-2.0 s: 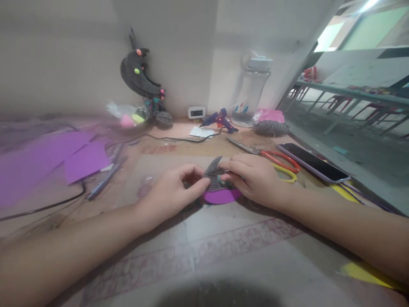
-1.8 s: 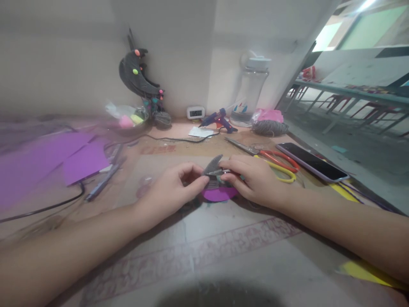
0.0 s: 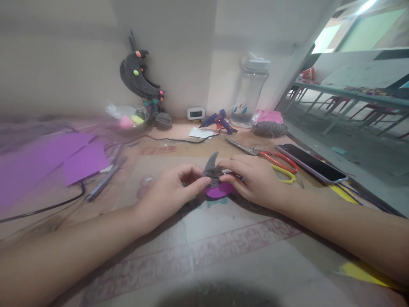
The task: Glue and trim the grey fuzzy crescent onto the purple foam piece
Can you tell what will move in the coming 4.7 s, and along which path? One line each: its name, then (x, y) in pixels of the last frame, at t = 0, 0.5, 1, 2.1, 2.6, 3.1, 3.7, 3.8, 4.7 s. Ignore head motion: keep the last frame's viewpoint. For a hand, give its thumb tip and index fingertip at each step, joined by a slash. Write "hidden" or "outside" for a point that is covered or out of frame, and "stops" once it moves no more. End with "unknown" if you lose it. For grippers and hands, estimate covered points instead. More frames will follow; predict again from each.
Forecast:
grey yarn crescent with purple foam piece: (216, 181) (215, 182) (215, 181) (217, 181) (224, 198) (224, 196) stops
small thread snips: (226, 172) (225, 173) (225, 173) (226, 171) (236, 173) (236, 167) (233, 167) (231, 167) (230, 164)
left hand: (210, 179)/(207, 185) (209, 180)/(207, 186) (210, 180)/(206, 185) (209, 179)/(206, 185) (214, 187)/(209, 198) (211, 182)/(202, 202) (215, 196)/(211, 203) (215, 198)/(212, 204) (216, 200)/(211, 203)
right hand: (222, 177)/(219, 169) (221, 177)/(218, 170) (221, 176)/(218, 170) (224, 176)/(219, 166) (219, 176)/(222, 181) (218, 172)/(224, 178) stops

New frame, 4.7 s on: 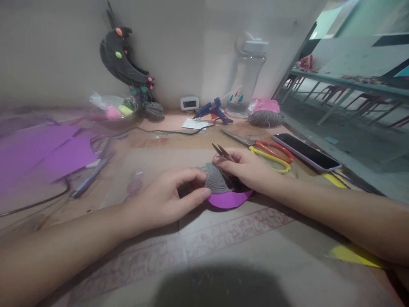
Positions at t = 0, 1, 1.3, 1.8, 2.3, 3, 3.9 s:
grey yarn crescent with purple foam piece: (221, 187) (218, 180) (218, 179) (210, 171) stops
small thread snips: (224, 154) (233, 150) (233, 148) (223, 168) (220, 166) stops
left hand: (210, 192)/(205, 194) (205, 177)/(201, 193) (206, 181)/(198, 193) (199, 174)/(194, 187) stops
right hand: (210, 163)/(221, 170) (220, 152)/(224, 161) (220, 152)/(223, 159) (222, 178)/(209, 161) (219, 171)/(215, 162) stops

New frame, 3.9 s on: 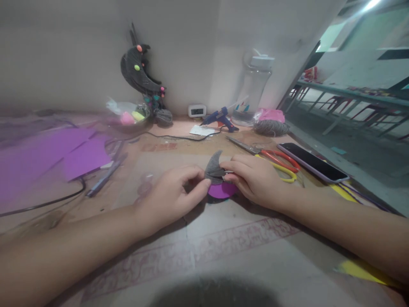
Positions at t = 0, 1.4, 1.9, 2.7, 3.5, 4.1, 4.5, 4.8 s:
grey yarn crescent with purple foam piece: (218, 179) (218, 177) (218, 179) (219, 179) (220, 172) (223, 176) (227, 181) (227, 182)
small thread snips: (226, 172) (227, 172) (224, 173) (226, 172) (227, 169) (239, 167) (239, 159) (233, 161)
left hand: (207, 181)/(202, 194) (207, 180)/(202, 193) (208, 181)/(202, 194) (208, 182)/(202, 195) (213, 180)/(209, 190) (214, 183)/(207, 193) (215, 183)/(212, 187) (213, 185)/(212, 190)
right hand: (225, 176)/(221, 170) (226, 178)/(223, 168) (225, 178)/(222, 171) (224, 177)/(222, 172) (227, 174)/(222, 166) (226, 170)/(231, 175) (223, 169)/(231, 173) (223, 170)/(229, 179)

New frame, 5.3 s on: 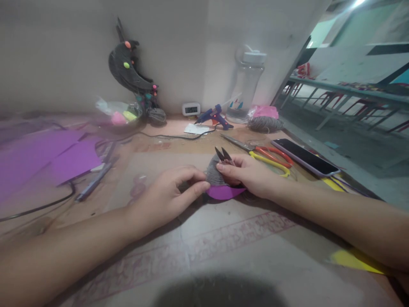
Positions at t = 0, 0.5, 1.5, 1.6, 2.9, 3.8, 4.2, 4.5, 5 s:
grey yarn crescent with purple foam piece: (220, 180) (217, 184) (218, 186) (219, 185) (213, 174) (214, 181) (213, 180) stops
small thread snips: (226, 159) (224, 167) (229, 163) (229, 162) (222, 170) stops
left hand: (208, 184)/(206, 190) (205, 177)/(202, 185) (202, 174)/(202, 191) (204, 179)/(204, 189) (201, 177)/(202, 183) (203, 180)/(202, 186) stops
right hand: (214, 168)/(223, 176) (213, 173)/(213, 179) (216, 168)/(224, 176) (216, 167)/(226, 176) (220, 172)/(217, 166) (222, 173)/(214, 163) (221, 172)/(214, 163) (221, 173)/(214, 164) (219, 176)/(215, 166)

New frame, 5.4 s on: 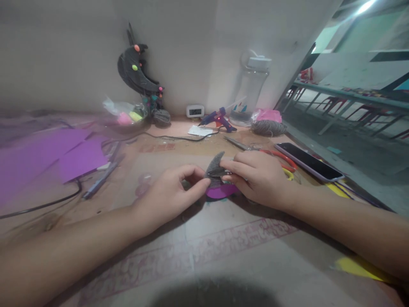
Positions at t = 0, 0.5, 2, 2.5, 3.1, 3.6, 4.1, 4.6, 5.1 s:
grey yarn crescent with purple foam piece: (217, 179) (218, 180) (218, 180) (223, 183) (223, 188) (223, 188) (222, 188) (223, 190) (217, 177)
small thread snips: (225, 173) (225, 174) (223, 172) (238, 159) (237, 161) (237, 160) (234, 159) (235, 159) (237, 151)
left hand: (207, 181)/(207, 189) (208, 181)/(206, 191) (207, 182)/(206, 191) (212, 183)/(210, 191) (199, 162)/(195, 182) (212, 181)/(207, 192) (209, 175)/(204, 194) (211, 181)/(208, 193) (209, 177)/(204, 185)
right hand: (225, 176)/(221, 168) (226, 175)/(222, 170) (226, 175)/(222, 171) (226, 162)/(226, 165) (225, 164)/(230, 171) (224, 165)/(228, 172) (223, 164)/(225, 170) (222, 163)/(225, 170) (234, 160)/(227, 151)

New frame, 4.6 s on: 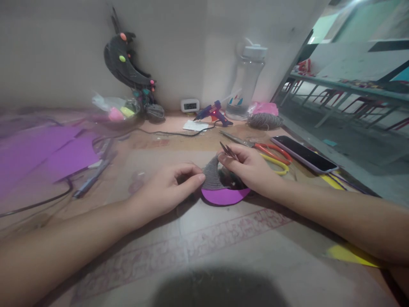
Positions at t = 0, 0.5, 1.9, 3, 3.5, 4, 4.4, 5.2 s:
grey yarn crescent with purple foam piece: (217, 184) (211, 171) (209, 170) (209, 171) (209, 170) (210, 170) (210, 171) (213, 173)
small thread snips: (229, 153) (231, 145) (220, 164) (219, 165) (219, 164) (220, 164) (219, 164) (230, 162)
left hand: (205, 175)/(202, 188) (203, 172)/(198, 180) (199, 173)/(194, 177) (200, 171)/(194, 178) (201, 172)/(194, 180) (201, 170)/(195, 178) (202, 171)/(196, 178) (203, 171)/(200, 179)
right hand: (216, 157)/(220, 164) (227, 154)/(221, 144) (221, 166)/(213, 158) (220, 168)/(214, 159) (221, 167)/(213, 160) (219, 169)/(213, 160) (219, 168)/(212, 160) (217, 175)/(218, 137)

